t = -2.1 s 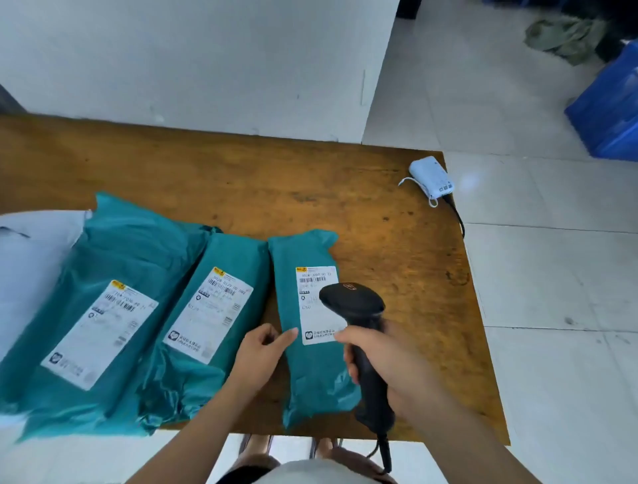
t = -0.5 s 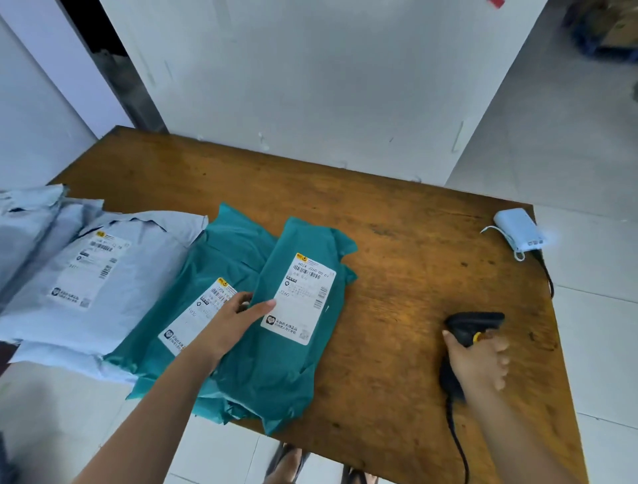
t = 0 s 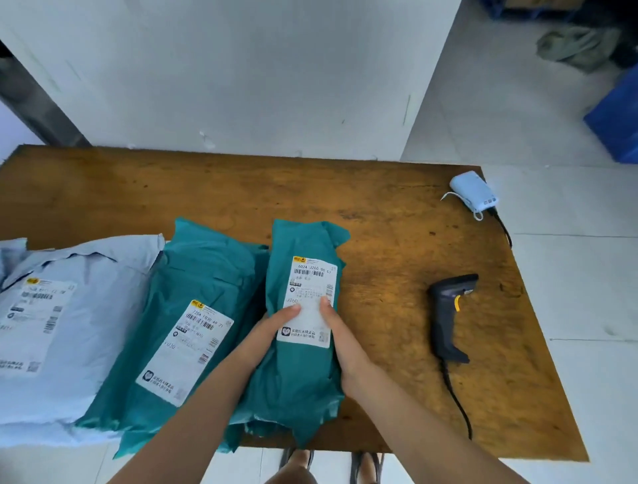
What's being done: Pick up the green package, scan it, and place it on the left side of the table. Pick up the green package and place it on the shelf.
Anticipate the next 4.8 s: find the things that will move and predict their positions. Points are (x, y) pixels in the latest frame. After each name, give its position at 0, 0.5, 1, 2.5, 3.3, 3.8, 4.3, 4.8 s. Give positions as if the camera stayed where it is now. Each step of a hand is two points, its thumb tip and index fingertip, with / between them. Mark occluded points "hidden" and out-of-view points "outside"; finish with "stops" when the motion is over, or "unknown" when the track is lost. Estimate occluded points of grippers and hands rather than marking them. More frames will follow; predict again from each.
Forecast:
narrow green package: (301, 324) (633, 351) outside outside outside outside outside outside
crumpled green package: (249, 427) hidden hidden outside outside outside outside outside
left hand: (309, 309)/(313, 308) outside unknown
right hand: (318, 300)/(298, 310) outside/(626, 336) unknown

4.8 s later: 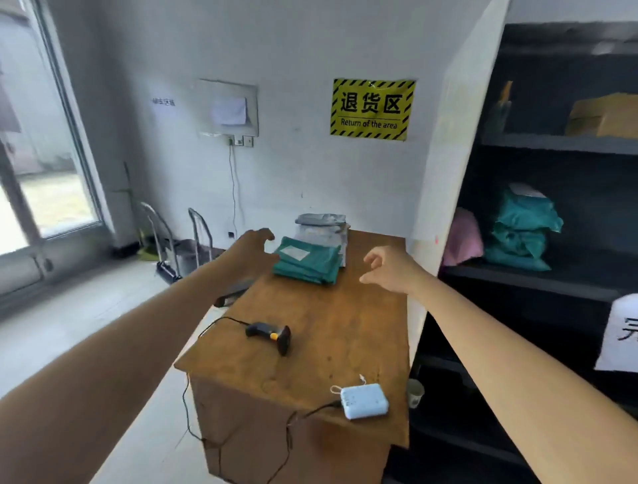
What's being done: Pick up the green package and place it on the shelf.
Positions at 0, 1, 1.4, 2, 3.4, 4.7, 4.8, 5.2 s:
stack of large green packages: (307, 260) (307, 260) (307, 260) (307, 260) (247, 253) hidden hidden outside
left hand: (278, 255)/(273, 238) (99, 192)/(104, 180) (181, 169)/(185, 163) (291, 215)/(300, 213) (241, 227)/(239, 233) unknown
right hand: (359, 279)/(363, 262) (186, 209)/(199, 200) (224, 189)/(234, 183) (294, 235)/(292, 237) (237, 223)/(245, 244) unknown

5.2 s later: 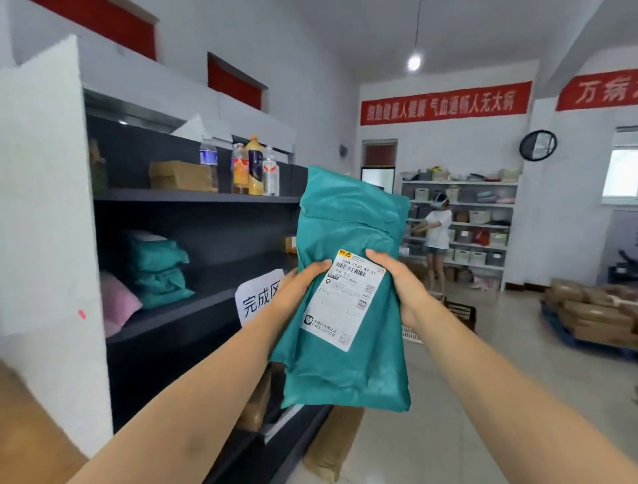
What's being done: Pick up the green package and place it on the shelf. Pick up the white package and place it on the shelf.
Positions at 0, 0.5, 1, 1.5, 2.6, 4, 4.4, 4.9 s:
stack of large green packages: (346, 291) (308, 251) (265, 250) (202, 260) (213, 266) hidden hidden hidden
left hand: (328, 263)/(332, 269) (299, 232)/(292, 241) (259, 232)/(253, 245) (199, 244)/(186, 250) (191, 227)/(183, 220) unknown
right hand: (362, 254)/(356, 264) (317, 231)/(312, 235) (268, 234)/(260, 241) (207, 243)/(205, 249) (197, 233)/(189, 231) unknown

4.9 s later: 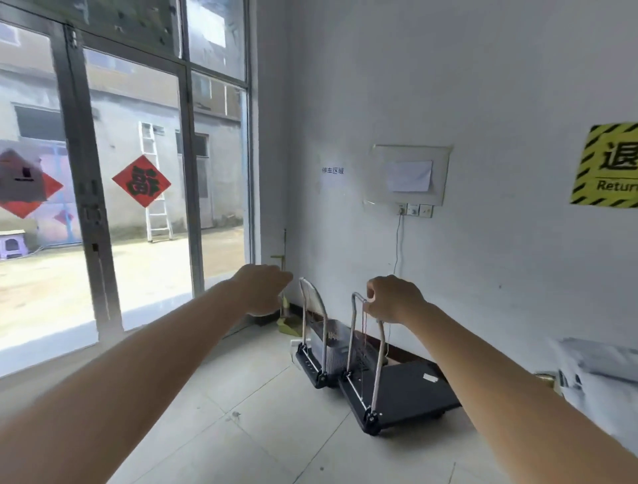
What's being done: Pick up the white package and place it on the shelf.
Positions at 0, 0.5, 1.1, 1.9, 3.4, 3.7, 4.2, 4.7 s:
left hand: (280, 290)/(286, 276) (441, 277)/(446, 272) (616, 344)/(620, 345) outside outside outside unknown
right hand: (369, 301)/(372, 298) (520, 319)/(526, 321) outside outside outside outside unknown

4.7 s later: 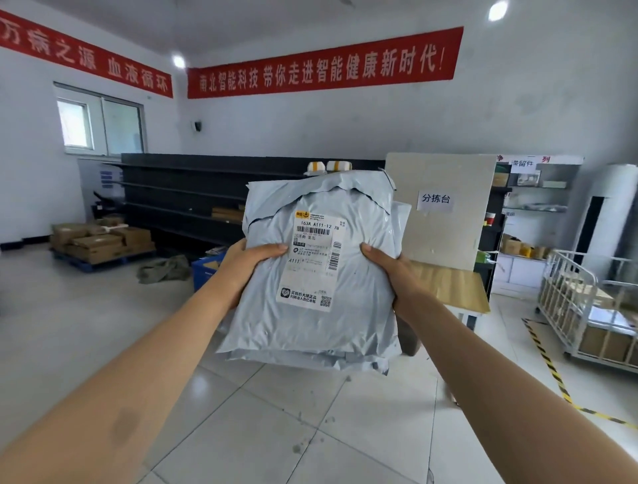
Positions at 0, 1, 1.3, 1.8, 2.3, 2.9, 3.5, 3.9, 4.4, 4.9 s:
stack of white packages: (317, 271) (142, 215) (86, 220) outside outside outside outside outside hidden hidden
left hand: (291, 250)/(284, 240) (137, 201)/(116, 199) (80, 205)/(54, 205) outside outside outside outside outside (74, 319)/(53, 324) (405, 386)/(449, 395)
right hand: (358, 250)/(368, 245) (173, 195)/(166, 195) (112, 199)/(99, 198) outside outside outside outside outside outside outside

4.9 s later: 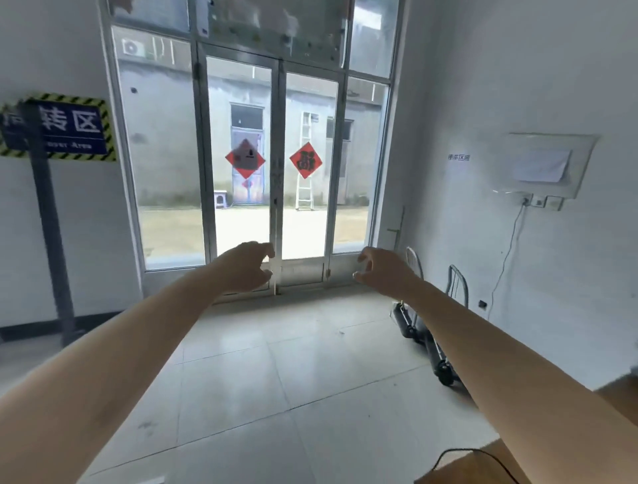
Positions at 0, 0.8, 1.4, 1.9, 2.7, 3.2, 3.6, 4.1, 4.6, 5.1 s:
stack of white packages: outside outside outside outside outside outside outside (508, 282) (396, 311) (131, 455)
left hand: (271, 269)/(272, 253) (383, 235)/(387, 230) (533, 245)/(540, 243) outside outside outside outside (546, 266)/(560, 261) (453, 286)/(467, 299) (235, 416)/(235, 441)
right hand: (354, 274)/(358, 263) (417, 250)/(424, 248) (568, 264)/(581, 264) outside outside outside outside (474, 255)/(466, 275) (372, 259)/(336, 290) (90, 348)/outside

